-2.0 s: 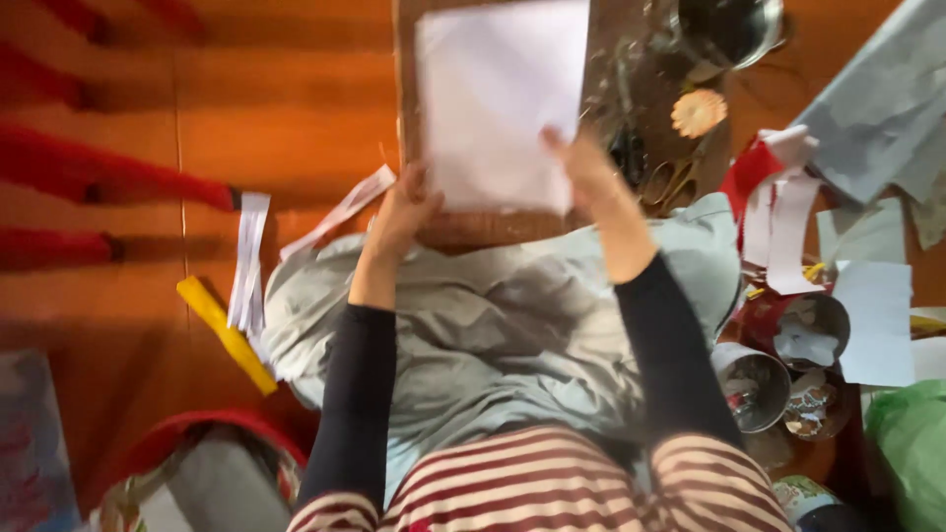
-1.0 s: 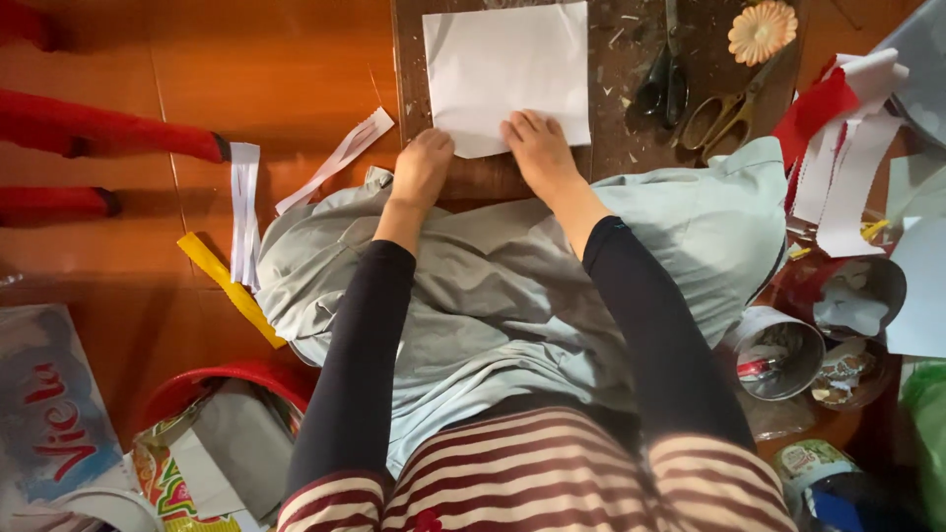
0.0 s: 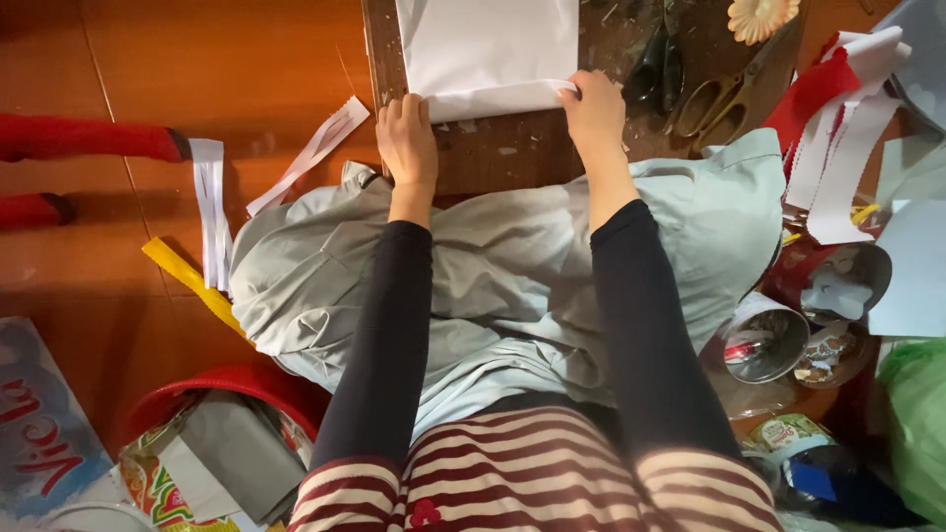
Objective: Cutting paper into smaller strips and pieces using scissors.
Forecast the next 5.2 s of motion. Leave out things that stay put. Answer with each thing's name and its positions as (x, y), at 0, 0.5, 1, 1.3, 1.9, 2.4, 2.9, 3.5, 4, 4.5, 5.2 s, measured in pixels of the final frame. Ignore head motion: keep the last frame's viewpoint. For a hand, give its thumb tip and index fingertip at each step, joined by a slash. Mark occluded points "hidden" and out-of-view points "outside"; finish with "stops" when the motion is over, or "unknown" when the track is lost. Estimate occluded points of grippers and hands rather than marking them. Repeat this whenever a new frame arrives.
white paper sheet: (489, 53) (489, 50) (493, 49) (492, 45) (499, 44) (504, 46) (499, 49) (380, 50) (389, 49) (422, 46) (544, 19)
red-handled scissors: hidden hidden hidden hidden hidden hidden hidden hidden hidden (747, 299) (557, 274)
left hand: (426, 98)/(421, 105) (426, 98)/(419, 100) (416, 96)/(391, 62) (417, 99)/(392, 63) (424, 98)/(392, 64) (434, 97)/(384, 60) (429, 98)/(411, 101) (375, 117)/(363, 95) (379, 118)/(364, 86) (397, 107)/(391, 93) (471, 80)/(479, 55)
right hand: (561, 90)/(569, 86) (562, 90)/(576, 85) (566, 91)/(583, 70) (455, 142)/(452, 128) (477, 138)/(477, 102) (564, 113)/(584, 83) (561, 79)/(561, 73) (691, 169)/(685, 148) (679, 258)/(687, 239) (741, 287)/(745, 261) (545, 307)/(536, 270)

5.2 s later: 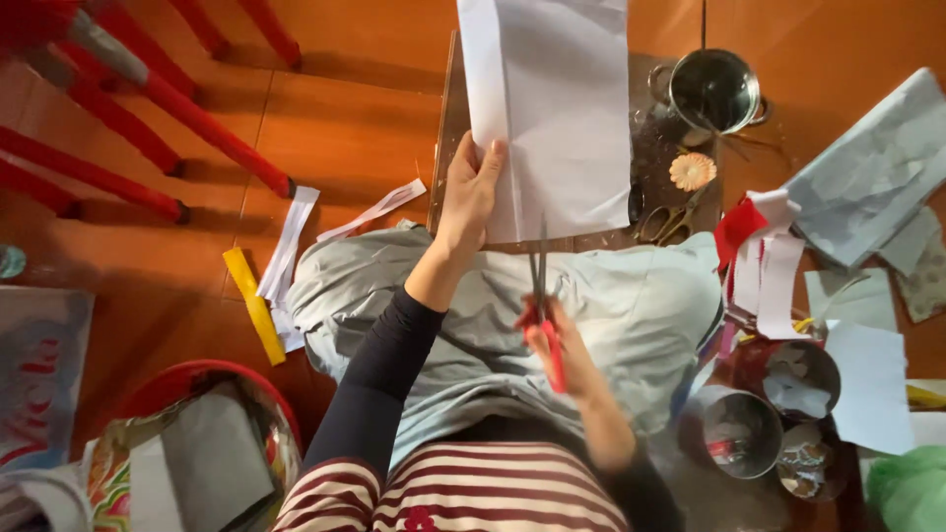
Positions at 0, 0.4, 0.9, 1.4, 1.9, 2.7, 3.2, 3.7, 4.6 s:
white paper sheet: (550, 115) (540, 128) (538, 131) (540, 140) (513, 145) (534, 173) (512, 173) (481, 161) (477, 175)
red-handled scissors: (541, 307) (528, 291) (522, 286) (513, 271) (495, 281) (504, 223) (486, 207) (479, 207) (509, 214)
folded white paper strip: hidden hidden hidden hidden hidden hidden hidden (457, 169) (508, 193)
left hand: (497, 142)/(504, 132) (494, 152)/(500, 146) (494, 158)/(499, 154) (494, 173)/(493, 164) (448, 126)/(458, 141) (478, 177)/(477, 187) (462, 170)/(463, 188) (437, 168)/(456, 170) (459, 198)/(449, 198)
right hand: (528, 331)/(525, 305) (507, 305)/(511, 278) (501, 299)/(503, 291) (496, 284)/(492, 281) (479, 292)/(483, 291) (489, 231)/(485, 226) (472, 206)/(481, 221) (495, 199)/(484, 220) (498, 223)/(511, 217)

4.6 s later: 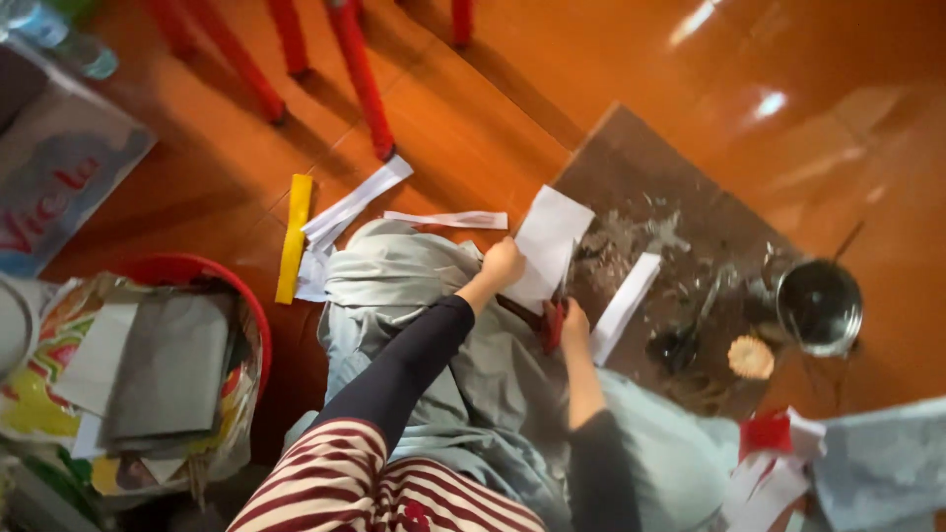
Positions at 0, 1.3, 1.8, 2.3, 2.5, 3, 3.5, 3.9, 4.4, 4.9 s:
white paper sheet: (547, 244) (548, 245) (542, 257) (548, 261) (545, 265) (539, 263) (446, 153) (139, 252) (169, 352) (169, 352)
red-handled scissors: (559, 299) (552, 300) (558, 306) (560, 306) (566, 301) (569, 295) (568, 289) (583, 271) (586, 283) (668, 321)
left hand: (520, 252)/(511, 247) (518, 260)/(520, 244) (515, 254)/(515, 248) (540, 261)/(535, 263) (537, 269)/(534, 265) (545, 275)/(549, 270) (446, 165)/(420, 121) (134, 234)/(126, 212) (238, 254)/(223, 233) (519, 280)/(523, 272)
right hand: (545, 300)/(557, 301) (544, 300)/(540, 314) (549, 300)/(546, 313) (551, 296)/(543, 310) (555, 296)/(556, 310) (563, 289)/(557, 297) (561, 284)/(564, 291) (570, 266)/(577, 261) (579, 284)/(587, 275) (655, 325)/(676, 319)

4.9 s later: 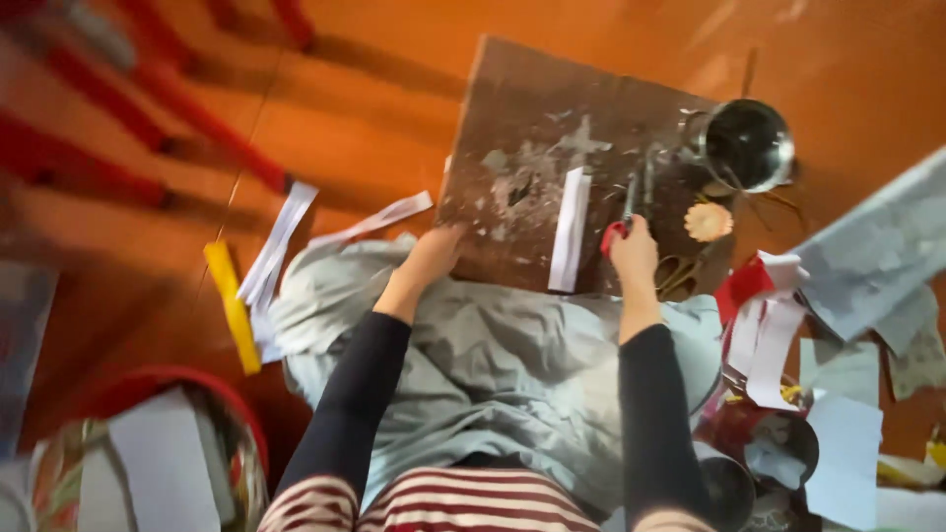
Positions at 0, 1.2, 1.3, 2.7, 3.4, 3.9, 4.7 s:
red-handled scissors: (625, 219) (614, 230) (615, 229) (559, 291) (547, 275) (544, 274) (533, 268)
folded white paper strip: (569, 229) (453, 215) (456, 212) (509, 192) (553, 235) (553, 237) (543, 247)
left hand: (461, 243)/(463, 233) (467, 206)/(472, 207) (471, 205)/(471, 212) (471, 218)/(483, 223) (492, 248)/(498, 258) (494, 248)/(501, 255) (494, 255)/(502, 259)
right hand: (613, 228)/(633, 213) (608, 222)/(627, 213) (612, 227)/(630, 218) (550, 289)/(544, 279) (516, 303)/(522, 274) (512, 302)/(523, 286) (507, 287)/(514, 278)

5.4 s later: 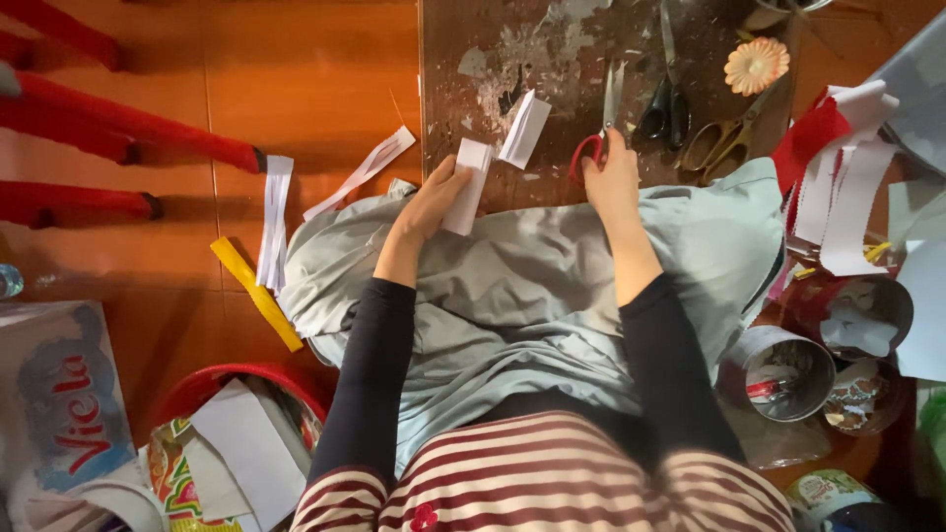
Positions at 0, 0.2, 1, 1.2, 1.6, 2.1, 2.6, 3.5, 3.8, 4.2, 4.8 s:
red-handled scissors: (606, 133) (615, 114) stops
folded white paper strip: (467, 186) (449, 181) (430, 170) (417, 158) (409, 145) (400, 142) (468, 187) (489, 205) (482, 207) (492, 211) (499, 212)
short folded white paper piece: (523, 129) (523, 129) (684, 121) (863, 249) (861, 403) (770, 445) hidden hidden hidden hidden hidden
left hand: (466, 167)/(471, 162) (449, 162)/(454, 164) (423, 145)/(426, 124) (415, 133)/(417, 111) (406, 127)/(404, 100) (394, 126)/(393, 102) (464, 176)/(461, 147) (492, 202)/(485, 165) (481, 202)/(472, 164) (488, 209)/(485, 165) (505, 194)/(494, 165)
right hand: (582, 159)/(605, 127) (556, 162)/(558, 133) (675, 193)/(682, 167) (857, 287)/(862, 268) (910, 425)/(908, 406) (808, 429)/(808, 427) (546, 205)/(539, 185) (502, 195)/(502, 186) (496, 207)/(500, 177) (505, 198)/(506, 204) (498, 199)/(504, 202)

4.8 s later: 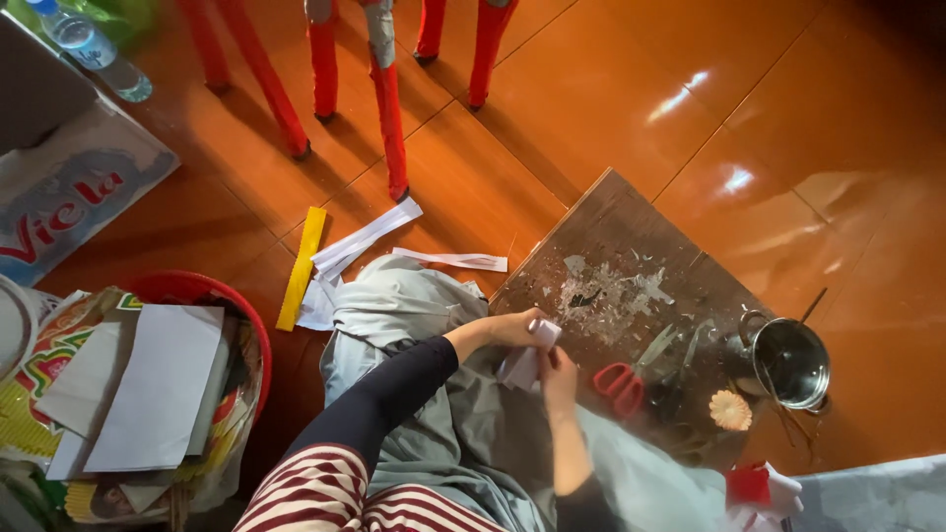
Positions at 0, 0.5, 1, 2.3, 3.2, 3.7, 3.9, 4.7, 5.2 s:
folded white paper strip: (529, 353) (526, 352) (532, 345) (538, 335) (581, 336) (550, 302) (553, 300) (552, 340) (562, 349)
small white paper stack: hidden hidden hidden hidden (529, 293) (528, 325) stops
left hand: (548, 346)/(549, 320) (546, 349)/(547, 318) (548, 339)/(550, 314) (542, 327)/(549, 294) (558, 311)/(553, 292) (537, 289)/(541, 296) (539, 284)/(542, 290) (553, 326)/(554, 325) (540, 340)/(537, 341)
right hand: (540, 345)/(536, 350) (534, 352)/(551, 328) (537, 347)/(534, 340) (549, 342)/(563, 329) (583, 342)/(592, 329) (539, 353)/(585, 308) (537, 354)/(584, 307) (569, 331)/(570, 328) (599, 331)/(597, 330)

